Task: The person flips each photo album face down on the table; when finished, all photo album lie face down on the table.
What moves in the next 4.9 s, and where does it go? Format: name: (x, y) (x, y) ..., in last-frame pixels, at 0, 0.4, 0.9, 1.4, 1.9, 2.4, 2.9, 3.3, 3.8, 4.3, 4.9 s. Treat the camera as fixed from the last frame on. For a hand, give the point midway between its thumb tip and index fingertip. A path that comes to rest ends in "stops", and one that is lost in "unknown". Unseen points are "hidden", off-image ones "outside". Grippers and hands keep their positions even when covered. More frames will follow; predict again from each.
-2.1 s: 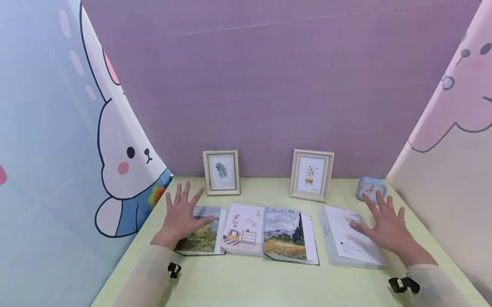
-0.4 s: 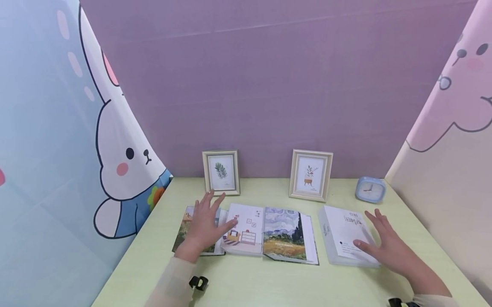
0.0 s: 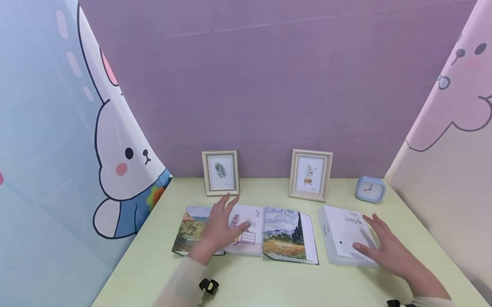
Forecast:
left hand: (242, 209) (258, 213) (275, 218) (290, 223) (304, 230) (316, 235) (324, 240) (327, 247) (329, 246) stops
right hand: (358, 231) (357, 236) (355, 240) (353, 243) (354, 245) (351, 246) (349, 246) (348, 247) (349, 246) (351, 243) (350, 242)

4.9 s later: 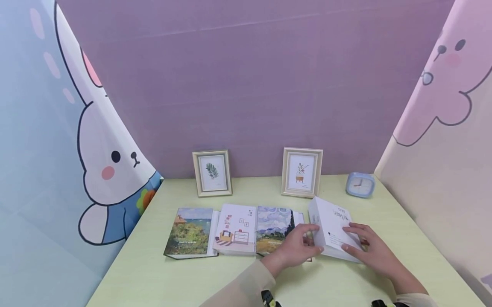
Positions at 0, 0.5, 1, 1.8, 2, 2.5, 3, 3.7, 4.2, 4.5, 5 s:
left hand: (320, 239) (318, 236) (318, 232) (320, 229) (321, 231) (324, 232) (327, 234) (329, 247) stops
right hand: (342, 238) (340, 237) (338, 234) (337, 225) (339, 223) (341, 222) (346, 221) (355, 220) (356, 221) (359, 222) (361, 225)

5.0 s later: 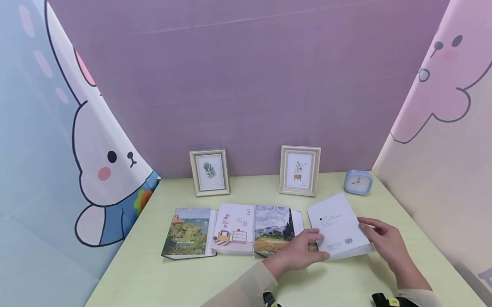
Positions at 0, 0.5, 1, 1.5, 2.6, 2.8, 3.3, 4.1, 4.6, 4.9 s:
left hand: (325, 246) (325, 244) (326, 242) (325, 242) (323, 242) (321, 241) (311, 238) (282, 231) (264, 228) (255, 226)
right hand: (359, 223) (357, 228) (355, 228) (353, 228) (353, 226) (354, 223) (343, 222) (309, 219) (300, 223) (292, 226)

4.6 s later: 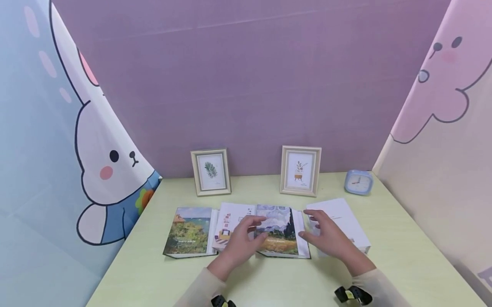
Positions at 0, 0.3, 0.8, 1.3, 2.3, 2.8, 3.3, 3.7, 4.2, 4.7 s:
left hand: (265, 228) (256, 225) (255, 227) (256, 229) (258, 229) (258, 228) (257, 226) (257, 224) (258, 223) (261, 226)
right hand: (300, 222) (293, 226) (287, 234) (288, 238) (289, 241) (288, 241) (286, 240) (284, 239) stops

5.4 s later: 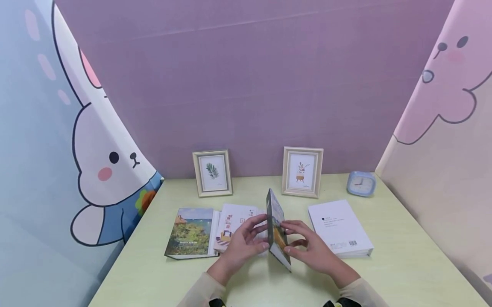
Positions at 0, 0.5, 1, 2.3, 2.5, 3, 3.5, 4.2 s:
photo album with wheat field and cypress cover: (278, 229) (278, 230) (279, 229) (286, 229) (287, 229) (291, 229) stops
left hand: (266, 231) (270, 235) (272, 236) (277, 241) (277, 241) (281, 241) (284, 243) (285, 246)
right hand: (282, 237) (283, 234) (284, 233) (297, 223) (299, 221) (303, 218) (305, 217) (307, 221)

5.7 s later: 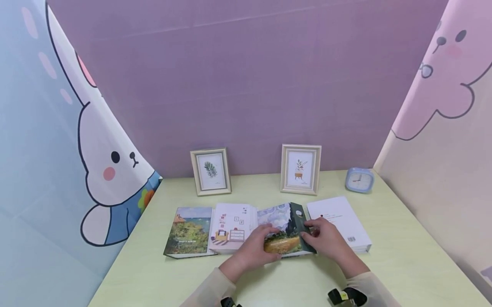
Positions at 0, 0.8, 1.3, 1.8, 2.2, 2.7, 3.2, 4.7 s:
left hand: (279, 244) (281, 247) (280, 248) (280, 248) (279, 245) (264, 234) (242, 225) (217, 223)
right hand: (302, 230) (303, 232) (302, 236) (301, 236) (300, 236) (291, 230) (276, 227) (247, 236)

